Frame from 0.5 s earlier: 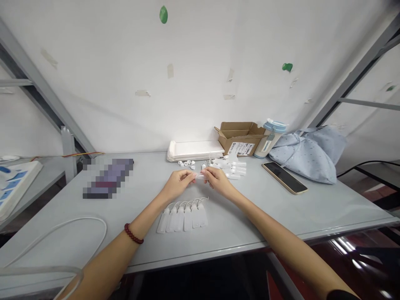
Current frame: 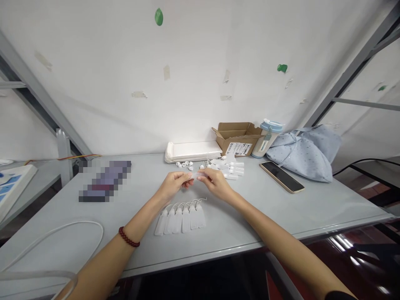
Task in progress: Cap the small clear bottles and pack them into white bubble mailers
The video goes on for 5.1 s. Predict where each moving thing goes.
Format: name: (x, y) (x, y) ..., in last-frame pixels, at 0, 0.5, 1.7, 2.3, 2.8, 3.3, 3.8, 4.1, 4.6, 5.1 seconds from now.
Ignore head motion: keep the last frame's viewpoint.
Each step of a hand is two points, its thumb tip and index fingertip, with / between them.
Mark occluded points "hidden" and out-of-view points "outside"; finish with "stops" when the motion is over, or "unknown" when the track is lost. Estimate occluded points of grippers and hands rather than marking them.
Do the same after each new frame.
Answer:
small clear bottle with white cap: (196, 175) (197, 172) (220, 161) hidden hidden hidden hidden hidden hidden hidden
small clear bottle with white cap: (232, 177) (232, 177) (232, 177) (232, 177) (233, 175) (216, 173) hidden hidden hidden hidden
small clear bottle: (201, 217) (201, 217) (201, 217) (201, 217) (201, 217) (201, 217) (205, 213) (203, 186) (198, 183) (200, 181)
small white cap: hidden hidden hidden hidden (180, 174) (180, 173) (181, 173) (189, 176) (192, 177) (192, 178)
left hand: (194, 174)/(193, 183) (193, 174)/(194, 177) (179, 174)/(186, 171) (179, 174)/(184, 175) (179, 174)/(185, 176) (180, 176)/(186, 168) (186, 177)/(185, 171) (194, 176)/(192, 174) (194, 178)/(194, 172) (197, 179)/(193, 167)
right hand: (198, 176)/(195, 176) (200, 173)/(196, 174) (225, 162)/(220, 159) (222, 164)/(222, 166) (227, 174)/(228, 173) (214, 176)/(211, 176) (203, 215)/(200, 217) (201, 192)/(201, 193) (203, 192)/(200, 194) (205, 180)/(206, 178)

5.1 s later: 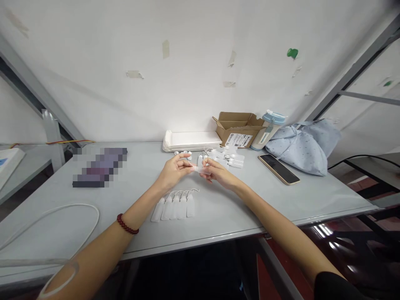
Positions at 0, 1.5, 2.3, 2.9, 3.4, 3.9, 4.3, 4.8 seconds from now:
left hand: (197, 168)/(192, 156) (197, 169)/(195, 157) (196, 163)/(194, 175) (197, 163)/(196, 173) (197, 166)/(194, 177) (196, 164)/(193, 176) (197, 167)/(194, 178) (191, 164)/(191, 170)
right hand: (204, 169)/(206, 167) (200, 164)/(204, 172) (203, 162)/(200, 166) (202, 162)/(201, 166) (201, 167)/(198, 171) (202, 165)/(199, 169) (202, 164)/(199, 169) (205, 159)/(203, 164)

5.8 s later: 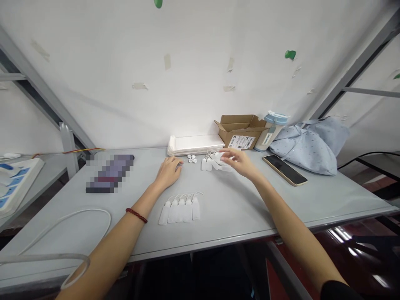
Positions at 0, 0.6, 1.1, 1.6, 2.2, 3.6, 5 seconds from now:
small clear bottle: (196, 210) (200, 210) (204, 197) (201, 181) (201, 173) stops
small white cap: (181, 163) (181, 166) (185, 166) (195, 168) (197, 167) (196, 171) (196, 172)
left hand: (180, 167)/(184, 164) (183, 168)/(183, 165) (189, 163)/(189, 164) (195, 166)/(197, 166) (196, 165)/(198, 165) (199, 165)/(195, 179) (200, 168)/(198, 180)
right hand: (223, 160)/(218, 155) (208, 221)/(195, 217) (204, 199)/(202, 203) (201, 188)/(199, 190) (204, 178)/(205, 179) (207, 166)/(209, 169) (207, 164)/(209, 169)

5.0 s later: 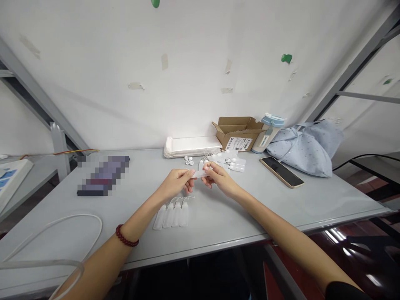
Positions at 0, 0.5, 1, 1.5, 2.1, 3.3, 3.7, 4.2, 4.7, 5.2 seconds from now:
small clear bottle: (199, 174) (201, 176) (201, 174) (202, 175) (203, 176) (215, 165) (214, 165) hidden hidden hidden
small clear bottle: (184, 216) (184, 216) (184, 216) (184, 216) (184, 216) (184, 216) (184, 216) (184, 216) (183, 216) (191, 209)
left hand: (197, 170)/(195, 182) (201, 177)/(197, 181) (199, 174)/(198, 186) (201, 178)/(196, 190) (202, 180)/(198, 189) (187, 172)/(192, 172) (187, 173)/(194, 168) (187, 173)/(194, 172) (183, 170)/(187, 168) (185, 168)/(183, 165)
right hand: (204, 166)/(206, 172) (200, 176)/(200, 178) (203, 174)/(199, 173) (203, 170)/(205, 178) (203, 171)/(205, 179) (215, 161)/(212, 157) (212, 164)/(210, 159) (197, 200)/(191, 199) (189, 221)/(181, 218) (189, 210)/(190, 211)

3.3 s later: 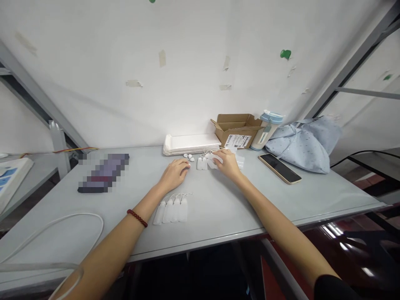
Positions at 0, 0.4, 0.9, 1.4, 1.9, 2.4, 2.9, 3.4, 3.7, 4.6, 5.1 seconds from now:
small clear bottle: (183, 211) (183, 211) (183, 211) (182, 211) (190, 205) (194, 173) (195, 174) (197, 171) (198, 172) (203, 177) (205, 177)
small white cap: hidden (187, 166) (186, 169) (181, 167) (181, 165) (189, 164) (191, 165) (193, 167) (194, 168) (197, 176) (197, 177)
left hand: (186, 170)/(191, 169) (186, 171)/(193, 165) (186, 170)/(193, 169) (182, 168)/(186, 165) (184, 165)/(182, 163) (188, 163)/(189, 162) (191, 164)/(194, 163) (193, 166)/(194, 166) (194, 167)/(195, 167) (201, 175)/(196, 181) (202, 177)/(197, 177)
right hand: (214, 158)/(210, 154) (210, 161)/(208, 157) (195, 197)/(190, 195) (188, 216)/(180, 213) (188, 206)/(189, 207) (196, 179)/(192, 178) (195, 182)/(194, 180) (197, 175)/(200, 176) (200, 171)/(203, 172) (204, 174)/(206, 173) (204, 173)/(205, 172)

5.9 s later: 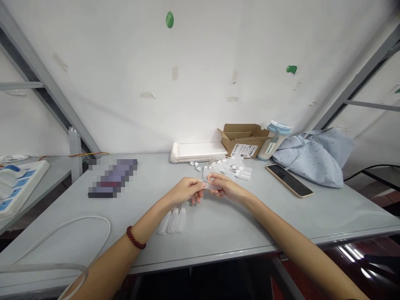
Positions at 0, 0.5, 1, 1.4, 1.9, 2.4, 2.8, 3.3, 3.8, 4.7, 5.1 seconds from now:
small clear bottle: (211, 186) (207, 181) (208, 180) (207, 181) (206, 179) (208, 179) (207, 178) (223, 168) hidden hidden hidden
small clear bottle: (181, 221) (181, 221) (181, 221) (181, 221) (181, 221) (181, 221) (181, 221) (181, 221) (181, 221) (185, 222) (195, 205)
small white cap: hidden hidden hidden hidden hidden hidden hidden (199, 169) (199, 168) (182, 184) (183, 184)
left hand: (209, 183)/(204, 193) (206, 181)/(202, 187) (207, 178)/(206, 189) (207, 184)/(203, 192) (205, 180)/(203, 190) (206, 182)/(201, 192) (202, 180)/(202, 184) (194, 176)/(198, 171) (198, 180)/(202, 169) (184, 185)/(188, 183) (187, 186)/(186, 186)
right hand: (210, 181)/(212, 183) (208, 182)/(209, 180) (210, 175)/(212, 181) (208, 175)/(215, 185) (208, 176)/(207, 181) (209, 173)/(215, 181) (211, 171)/(211, 177) (227, 162)/(220, 158) (188, 236)/(176, 230) (183, 236)/(184, 223) (192, 209)/(192, 207)

